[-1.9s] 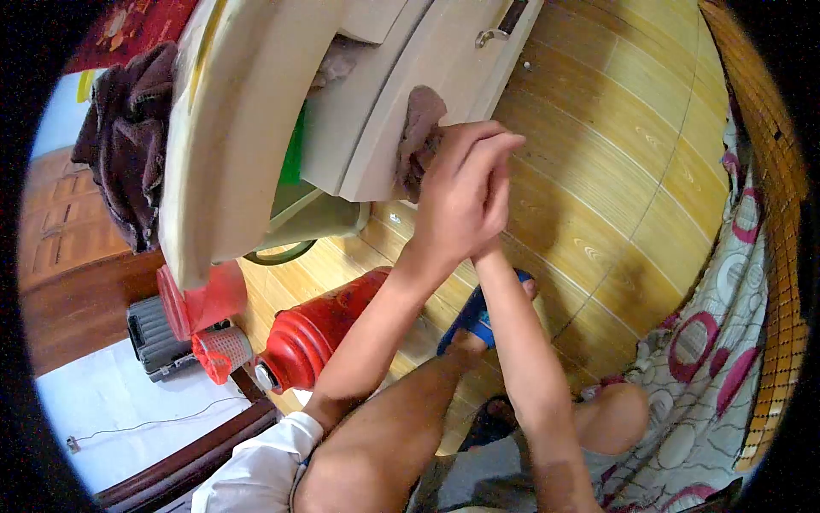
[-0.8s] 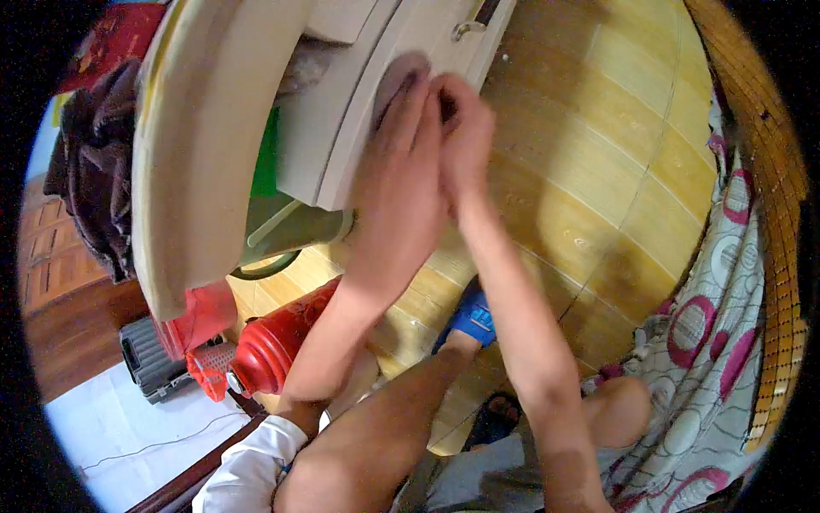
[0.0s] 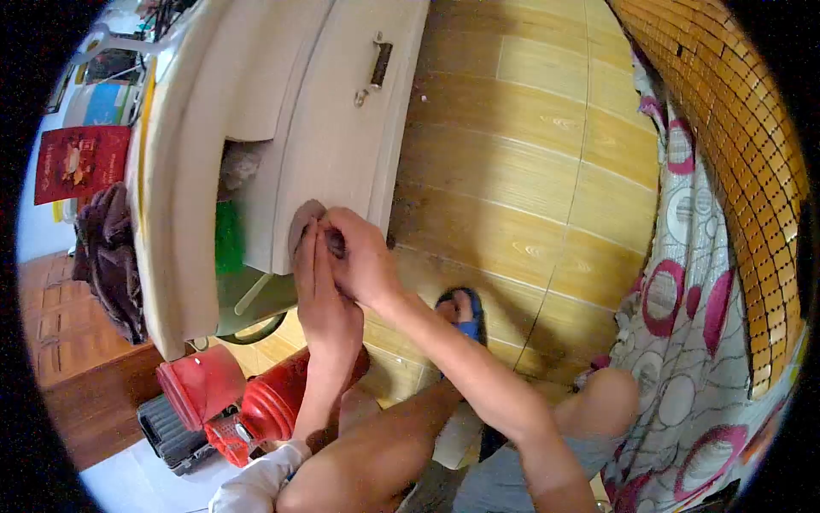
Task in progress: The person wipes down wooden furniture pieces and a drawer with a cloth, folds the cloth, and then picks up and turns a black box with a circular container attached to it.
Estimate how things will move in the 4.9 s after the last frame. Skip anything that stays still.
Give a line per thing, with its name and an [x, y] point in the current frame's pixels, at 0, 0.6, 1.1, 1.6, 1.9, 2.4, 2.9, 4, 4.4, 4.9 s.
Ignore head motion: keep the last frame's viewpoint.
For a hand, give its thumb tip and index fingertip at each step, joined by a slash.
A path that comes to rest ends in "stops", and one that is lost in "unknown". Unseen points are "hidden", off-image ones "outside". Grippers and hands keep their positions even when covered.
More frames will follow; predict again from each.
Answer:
small grey-brown cloth: [316, 231] [327, 131] [325, 143] [341, 75] [362, 35] [422, 15] outside [448, 103] [425, 66] [410, 80]
white wooden drawer with metal handle: [352, 80] [352, 80] [352, 80] [352, 80] [366, 77] [410, 86] [428, 87] [431, 73] [402, 68] [392, 76]
left hand: [337, 268]/[317, 219] [337, 173]/[323, 113] [318, 168]/[314, 113] [315, 88]/[320, 49] [329, 34]/[337, 0] [395, 24]/outside outside [453, 91]/[421, 29] [420, 55]/[389, 32] [401, 48]/[376, 35]
right hand: [327, 231]/[333, 217] [343, 152]/[334, 114] [328, 164]/[326, 126] [334, 67]/[340, 45] [365, 14]/outside [424, 58]/[445, 28] [462, 66]/[483, 38] [448, 119]/[459, 80] [432, 79]/[422, 50] [429, 98]/[415, 71]

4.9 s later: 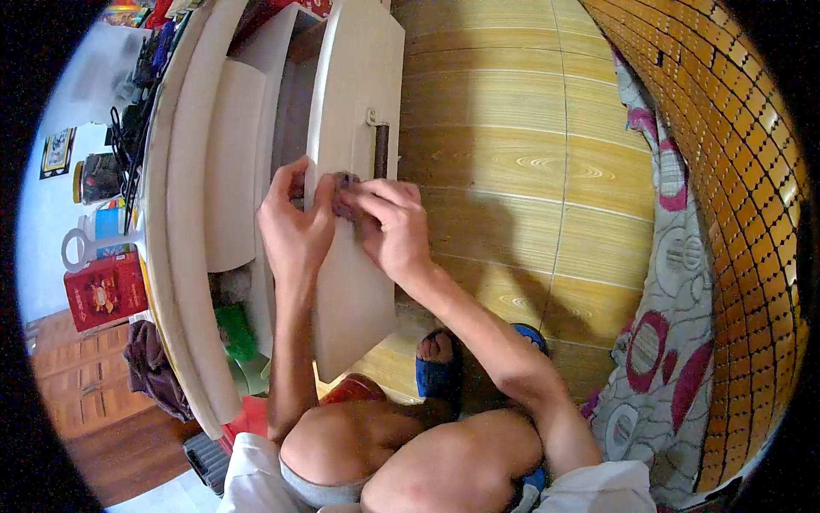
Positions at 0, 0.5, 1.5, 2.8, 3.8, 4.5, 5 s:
small grey-brown cloth: [348, 198] [343, 192] [392, 138] [392, 181] [389, 153] [394, 146] [374, 144]
white wooden drawer with metal handle: [357, 154] [349, 152] [350, 159] [350, 161] [352, 171] [359, 151] [356, 146]
left hand: [328, 174]/[306, 160] [318, 171]/[299, 159] [321, 172]/[298, 159] [310, 177]/[291, 163] [321, 181]/[302, 162] [331, 188]/[309, 163] [330, 186]/[309, 162]
right hand: [371, 208]/[349, 189] [361, 200]/[344, 184] [384, 131]/[391, 121] [382, 163]/[401, 141] [374, 126]/[378, 122] [386, 135]/[405, 111] [386, 129]/[384, 83]

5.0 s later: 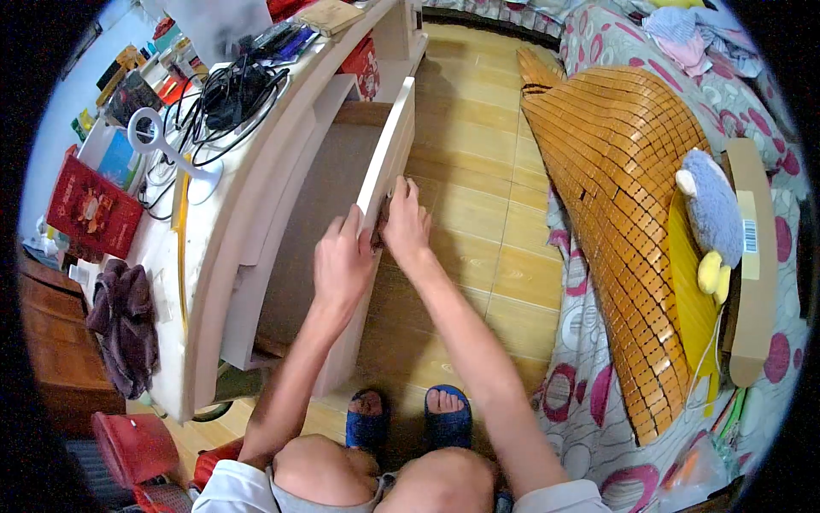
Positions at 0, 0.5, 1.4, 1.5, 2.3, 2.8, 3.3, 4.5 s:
small grey-brown cloth: [386, 213] [389, 213] [381, 236] [377, 236] [382, 210] [379, 153] [366, 163] [367, 155]
white wooden drawer with metal handle: [378, 209] [379, 216] [380, 215] [378, 214] [363, 213] [355, 214] [354, 205] [344, 202]
left hand: [366, 228]/[355, 205] [366, 227]/[355, 206] [366, 223]/[356, 203] [364, 223]/[355, 203] [354, 218]/[341, 183] [344, 214]/[329, 185] [339, 202]/[335, 169] [338, 169]/[346, 154]
right hand: [398, 206]/[409, 174] [391, 212]/[403, 194] [382, 213]/[384, 218] [387, 210]/[384, 220] [362, 226]/[362, 203] [368, 169]/[367, 151] [367, 188]/[366, 156] [369, 167]/[370, 149]

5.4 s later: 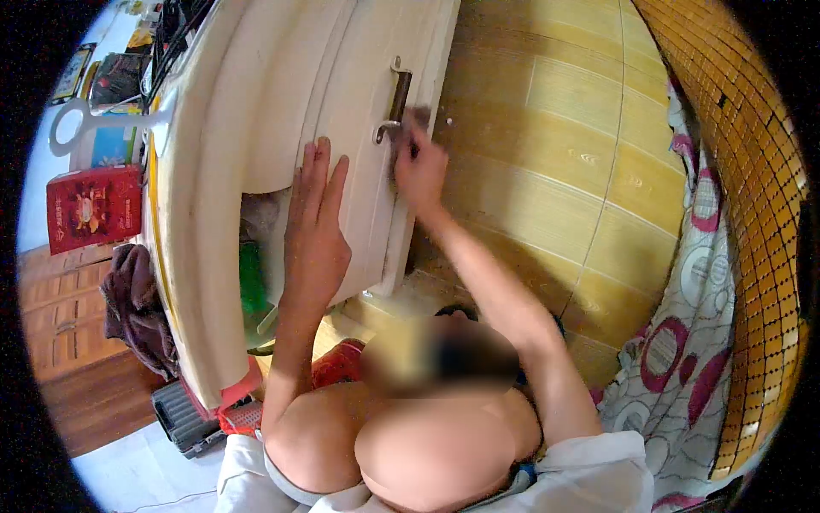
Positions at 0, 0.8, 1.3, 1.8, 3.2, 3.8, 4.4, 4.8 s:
small grey-brown cloth: [407, 139] [386, 200] [396, 194] [397, 201] [441, 29] [435, 47] [432, 44] [426, 136]
left hand: [320, 215]/[343, 157] [319, 216]/[347, 153] [319, 215]/[348, 154] [320, 217]/[349, 158] [408, 125]/[405, 88] [399, 133]/[402, 92] [404, 125]/[401, 90] [398, 133]/[401, 92]
right hand: [402, 139]/[406, 121] [395, 202]/[394, 191] [401, 196]/[398, 183] [404, 195]/[404, 176] [438, 24]/[444, 11] [430, 44]/[437, 26] [428, 41]/[437, 29] [420, 142]/[435, 128]

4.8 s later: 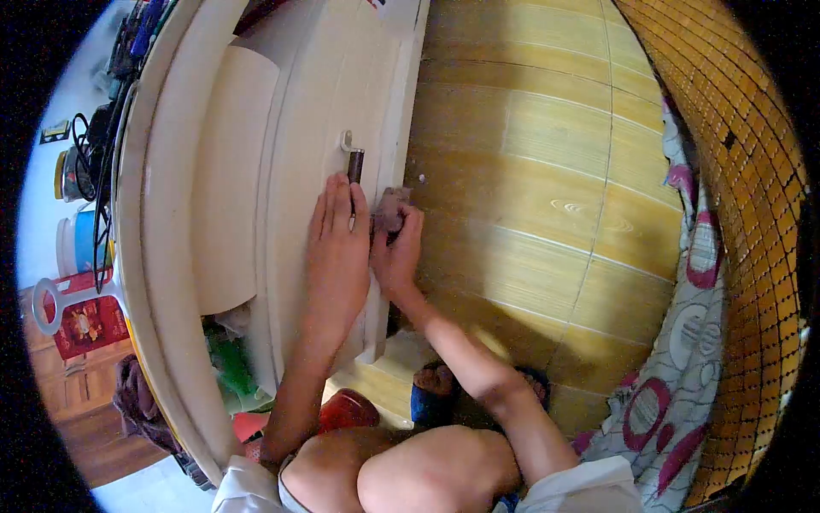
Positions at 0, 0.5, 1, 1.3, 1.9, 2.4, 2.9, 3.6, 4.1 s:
small grey-brown cloth: [391, 213] [407, 75] [392, 207] [389, 296] [388, 315] [385, 351] [382, 347] [371, 347] [361, 369]
left hand: [352, 230]/[350, 184] [346, 244]/[357, 180] [346, 238]/[358, 177] [349, 260]/[350, 202] [348, 311]/[348, 263] [332, 324]/[346, 282] [325, 305]/[337, 266] [300, 386]/[291, 370] [295, 394]/[290, 382]
right hand: [385, 220]/[400, 204] [413, 54]/[429, 55] [394, 198]/[406, 187] [387, 290]/[392, 279] [390, 301]/[396, 287] [380, 359]/[391, 335] [381, 357]/[377, 336] [372, 349]/[371, 334] [370, 371]/[359, 362]

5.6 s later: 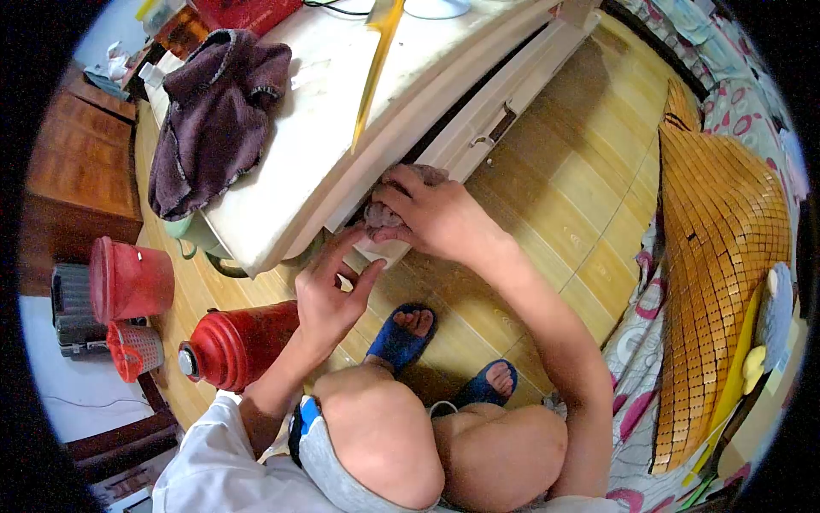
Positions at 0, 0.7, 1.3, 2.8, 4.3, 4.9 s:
small grey-brown cloth: [395, 205] [507, 287] [536, 264] [481, 271] hidden hidden
white wooden drawer with metal handle: [484, 126] [560, 200] [573, 203] [578, 172] stops
left hand: [380, 261]/[363, 231] [476, 336]/[469, 317] [482, 343]/[489, 318] [516, 291]/[507, 289] unknown
right hand: [389, 225]/[382, 189] [491, 288]/[507, 283] [530, 262]/[539, 255] [494, 268]/[482, 264] unknown

